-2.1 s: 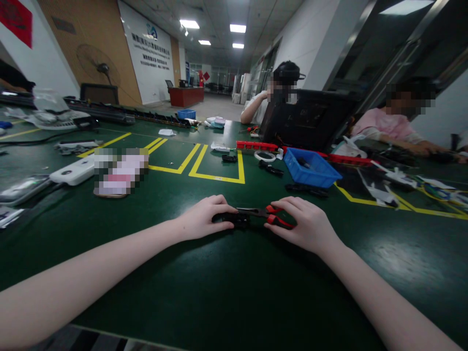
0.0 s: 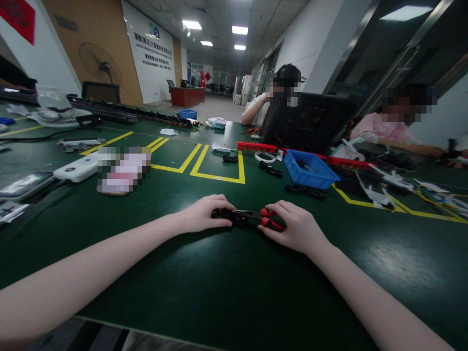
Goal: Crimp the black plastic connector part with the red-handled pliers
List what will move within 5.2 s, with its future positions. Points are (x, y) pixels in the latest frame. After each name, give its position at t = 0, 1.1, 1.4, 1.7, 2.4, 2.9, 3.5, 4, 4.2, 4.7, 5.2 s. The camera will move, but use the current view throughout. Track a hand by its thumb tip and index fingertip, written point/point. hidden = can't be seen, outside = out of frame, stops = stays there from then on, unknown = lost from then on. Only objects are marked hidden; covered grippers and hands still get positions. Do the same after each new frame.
right hand: (263, 225)/(265, 211) (263, 226)/(265, 207) (267, 218)/(268, 214) (270, 217)/(271, 213) (274, 212)/(270, 213) (268, 216)/(266, 214) (273, 216)/(272, 210) (273, 215)/(271, 211) (274, 215)/(272, 210) (272, 215)/(270, 213) (260, 231)/(265, 211)

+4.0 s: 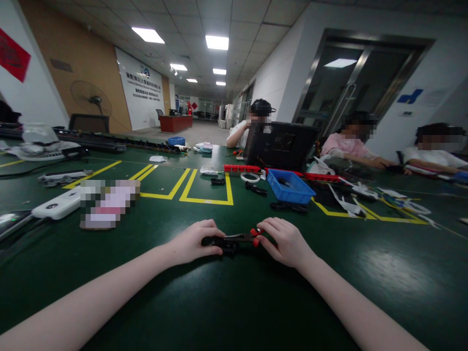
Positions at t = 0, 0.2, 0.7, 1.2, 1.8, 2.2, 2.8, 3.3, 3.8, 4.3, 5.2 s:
left hand: (221, 251)/(228, 239) (221, 251)/(227, 240) (221, 253)/(226, 239) (221, 250)/(227, 238) (222, 252)/(228, 239) (220, 251)/(231, 238) (221, 250)/(226, 235) (223, 253)/(211, 246) stops
right hand: (258, 234)/(256, 230) (259, 234)/(257, 229) (257, 235)/(256, 233) (248, 252)/(251, 231) (254, 249)/(256, 236) (253, 250)/(255, 237) (251, 250)/(255, 237) (254, 251)/(257, 238) (255, 251)/(256, 236) (255, 248)/(256, 231) (254, 247)/(256, 230)

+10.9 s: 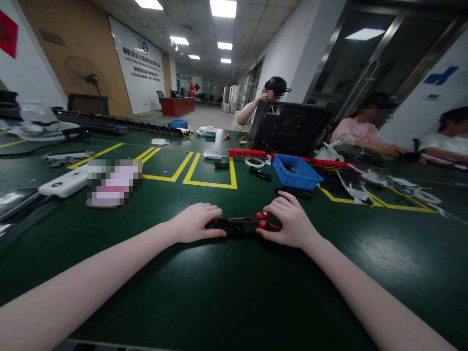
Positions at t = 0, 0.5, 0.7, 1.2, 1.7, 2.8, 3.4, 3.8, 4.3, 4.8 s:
red-handled pliers: (260, 221) (259, 221) (257, 222) (255, 224) (260, 221) (253, 221) (261, 213) (256, 216) (247, 213) (257, 205)
left hand: (226, 234)/(216, 226) (227, 235)/(216, 226) (227, 236)/(216, 226) (226, 238)/(220, 227) (226, 239)/(218, 228) (226, 238)/(218, 225) (226, 237)/(219, 224) (227, 234)/(219, 223) (226, 233)/(216, 222) (229, 235)/(224, 214)
right hand: (259, 228)/(264, 215) (258, 229)/(261, 215) (257, 230)/(262, 218) (254, 232)/(259, 220) (260, 228)/(261, 212) (255, 225)/(254, 209) (260, 216)/(261, 204) (259, 216)/(253, 203) (250, 211)/(248, 205) (259, 205)/(256, 196)

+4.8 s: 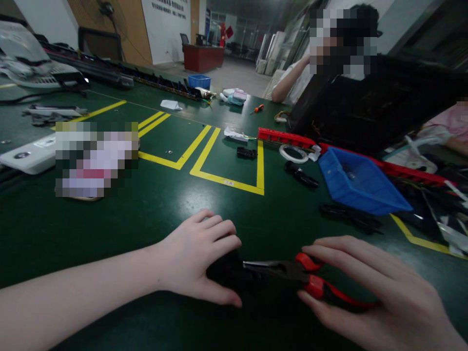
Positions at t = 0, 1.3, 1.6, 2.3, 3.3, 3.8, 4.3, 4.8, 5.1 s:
red-handled pliers: (307, 275) (292, 286) (301, 282) (296, 284) (297, 270) stops
black plastic connector part: (235, 274) (247, 279) (249, 291) (248, 295) (238, 283) (239, 281) (239, 278) (247, 286) (248, 288)
left hand: (240, 306)/(238, 252) (250, 297)/(238, 283) (249, 296)/(236, 289) (248, 284)/(253, 277) (238, 291)/(252, 270) (240, 292)/(249, 269) (242, 290)/(253, 265) (241, 285)/(255, 264) (239, 287)/(252, 266)
right hand: (312, 276)/(308, 253) (296, 289)/(294, 268) (300, 288)/(301, 261) (295, 287)/(300, 267) (296, 280)/(298, 260) stops

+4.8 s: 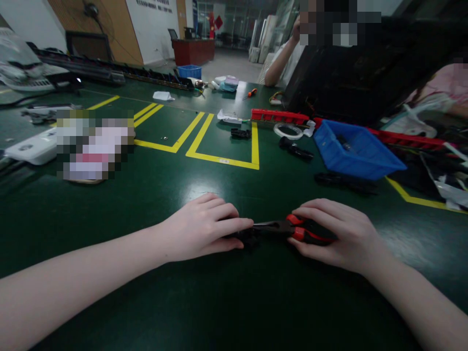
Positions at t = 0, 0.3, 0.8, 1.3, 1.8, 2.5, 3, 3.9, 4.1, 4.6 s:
red-handled pliers: (294, 228) (291, 230) (292, 212) stops
black plastic connector part: (244, 237) (245, 239) (245, 238) (241, 234) (239, 238) (244, 225) (236, 239) (249, 274) stops
small metal pin: hidden hidden hidden hidden hidden hidden hidden (259, 222) (265, 230) (264, 246)
left hand: (240, 240)/(252, 223) (239, 242)/(250, 225) (236, 242)/(243, 231) (235, 239)/(244, 230) (242, 252)/(244, 234) (249, 235)/(249, 231) (236, 241)/(253, 223) (250, 213)/(252, 223) (258, 221)/(258, 231) (244, 316)/(251, 233)
right hand: (293, 236)/(293, 217) (290, 236)/(291, 218) (291, 221)/(291, 199) (288, 230)/(277, 215) (264, 239)/(252, 230) (263, 234)/(258, 228) (258, 239)/(255, 235) (271, 231)/(265, 226) (273, 231)/(269, 234) (272, 245)/(269, 247)

